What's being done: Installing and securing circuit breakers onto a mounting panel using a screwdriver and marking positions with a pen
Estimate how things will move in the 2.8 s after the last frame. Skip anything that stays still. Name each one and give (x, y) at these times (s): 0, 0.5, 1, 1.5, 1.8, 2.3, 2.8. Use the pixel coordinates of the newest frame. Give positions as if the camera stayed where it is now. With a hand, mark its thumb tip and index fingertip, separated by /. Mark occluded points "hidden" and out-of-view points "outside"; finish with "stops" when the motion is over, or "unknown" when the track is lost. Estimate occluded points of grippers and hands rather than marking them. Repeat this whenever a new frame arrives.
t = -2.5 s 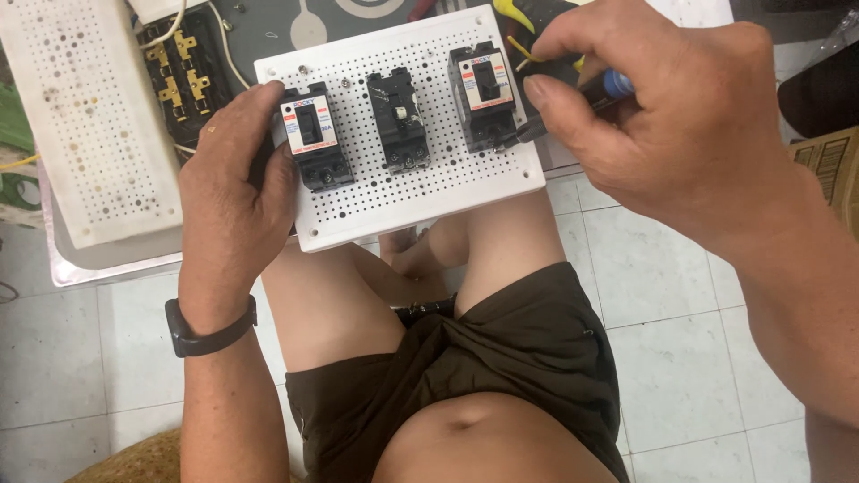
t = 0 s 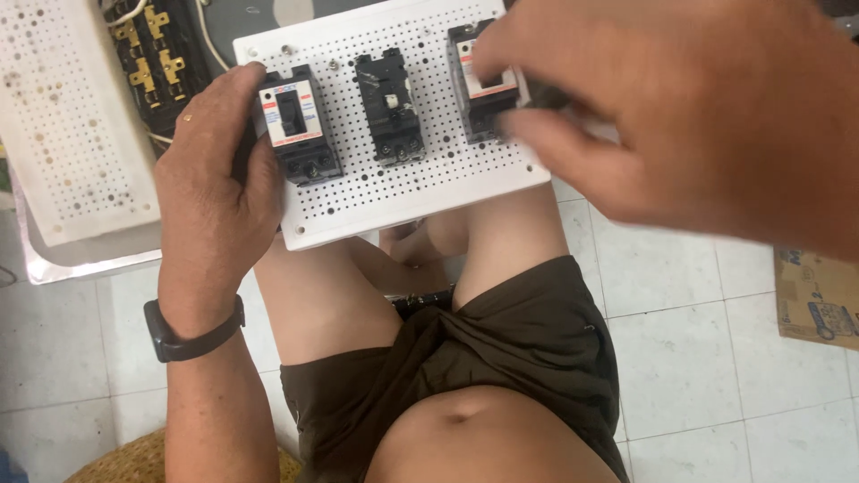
black screwdriver with blue cap: hidden hidden (547, 89) (552, 107) (570, 123) (574, 124) (649, 94)

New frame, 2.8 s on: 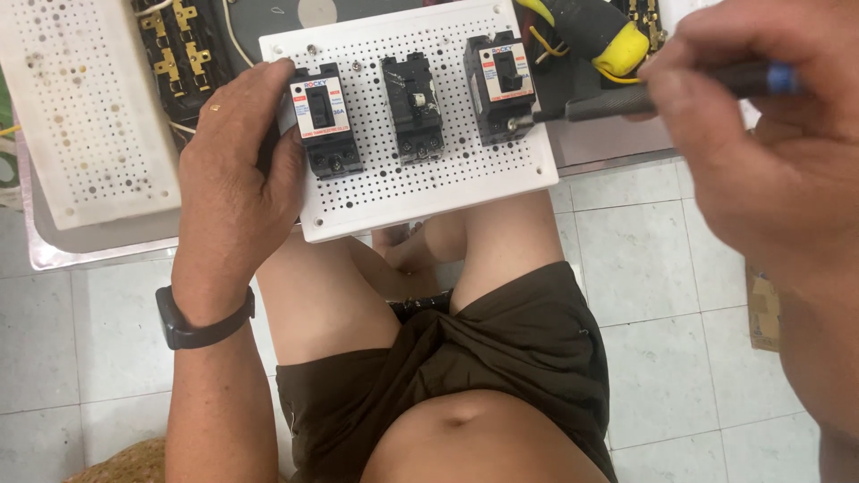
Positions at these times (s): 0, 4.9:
black screwdriver with blue cap: (651, 99) (577, 36)
right hand: (660, 67)/(672, 47) (524, 44)/(564, 27)

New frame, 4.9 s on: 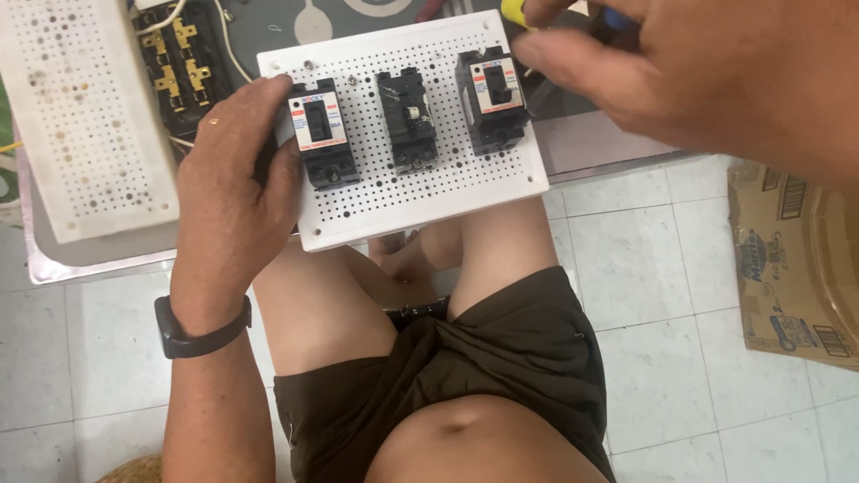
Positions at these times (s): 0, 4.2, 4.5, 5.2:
black screwdriver with blue cap: (570, 47) (564, 64) (580, 59) (580, 82)
left hand: (287, 142)/(285, 81) (281, 146)/(283, 88) (277, 142)/(278, 85) (272, 107)/(289, 85)
right hand: (520, 55)/(558, 39) (562, 73)/(484, 13) (562, 42)/outside (526, 87)/(534, 51)

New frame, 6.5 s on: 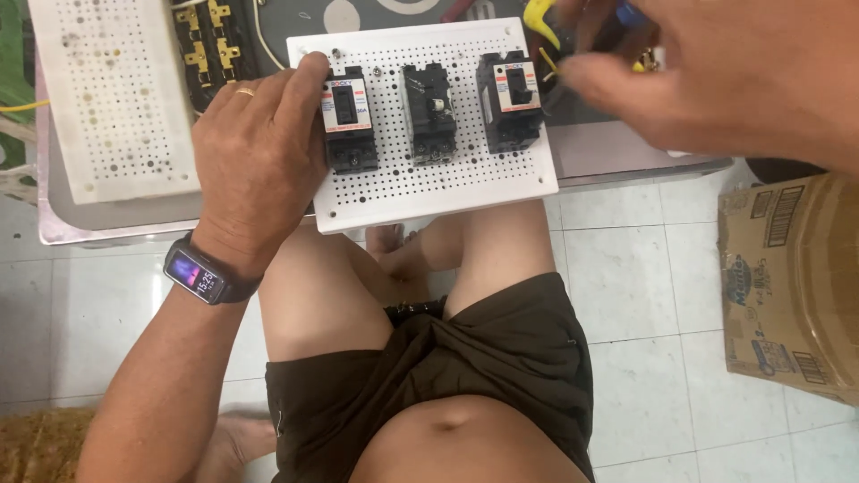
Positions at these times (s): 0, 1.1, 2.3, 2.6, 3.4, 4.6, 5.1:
white perforated panel with circuit breakers: (423, 125) (426, 120) (440, 113) (441, 115) (436, 108) (372, 107) (366, 113)
black screwdriver with blue cap: (593, 54) (583, 34) (504, 278) (491, 278) (490, 299) (392, 128) (334, 128)
left hand: (302, 83)/(320, 62) (307, 76)/(318, 64) (436, 102)/(422, 103) (371, 132)/(431, 62) (394, 119)/(425, 107) (287, 127)/(283, 99) (279, 123)/(273, 99)
right hand: (562, 73)/(570, 52) (649, 61)/(577, 25) (517, 261)/(520, 279) (506, 263)/(506, 273) (508, 283)/(501, 290) (374, 109)/(391, 107) (337, 109)/(301, 93)

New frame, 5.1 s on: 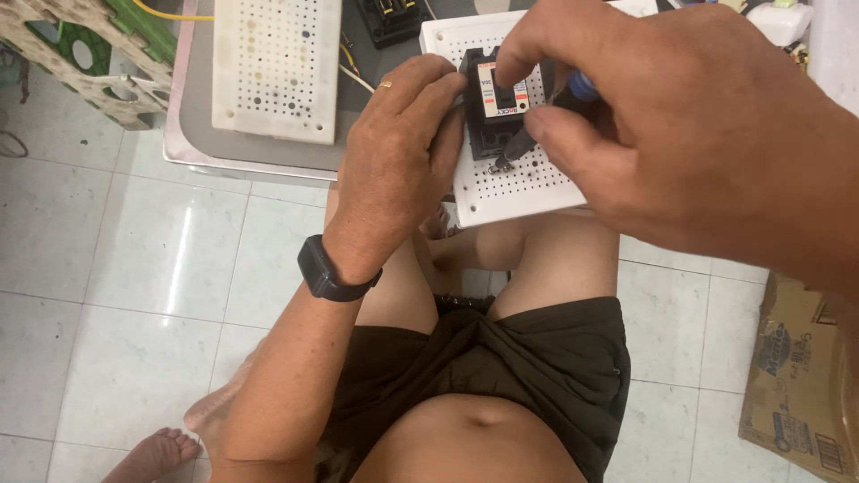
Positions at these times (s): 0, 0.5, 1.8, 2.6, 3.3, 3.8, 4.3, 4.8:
black screwdriver with blue cap: (540, 123) (536, 115) (538, 123) (528, 121) (535, 122) (542, 122) (551, 126) (441, 319)
right hand: (552, 106)/(519, 83) (510, 89)/(523, 86) (516, 97)/(510, 92) (523, 117)/(501, 85) (504, 104)/(513, 93) (514, 101)/(515, 77) (566, 122)/(510, 72) (498, 238)/(457, 230)

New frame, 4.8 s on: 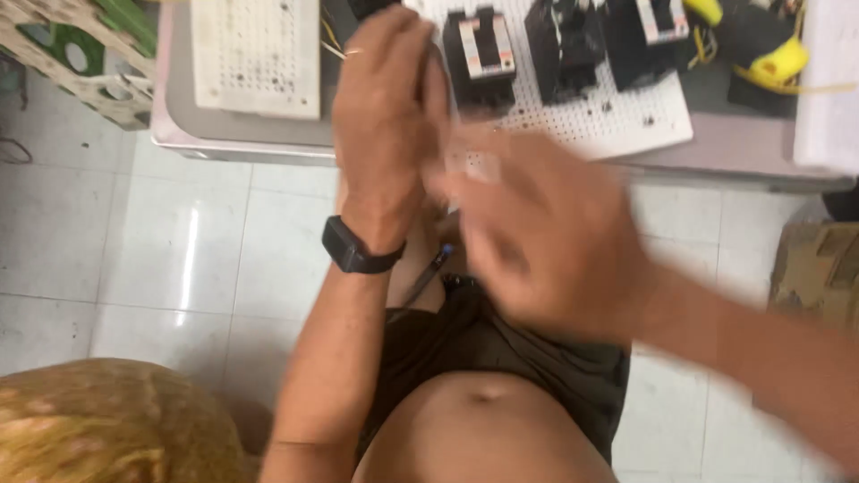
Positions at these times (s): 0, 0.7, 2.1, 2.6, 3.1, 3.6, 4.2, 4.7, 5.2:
white perforated panel with circuit breakers: (550, 83) (502, 87) stops
black screwdriver with blue cap: (425, 278) hidden hidden hidden hidden (493, 215) (493, 208) (514, 180) (493, 158)
left hand: (425, 51)/(427, 24) (440, 265)/(453, 254) (369, 273)/(337, 288) (375, 263)/(369, 260) (355, 215)/(340, 232) (305, 114)/(309, 125) (333, 117)/(331, 128) stops
right hand: (480, 195)/(435, 185) (607, 277)/(597, 269) (495, 243)/(494, 242) (550, 359)/(553, 368) unknown

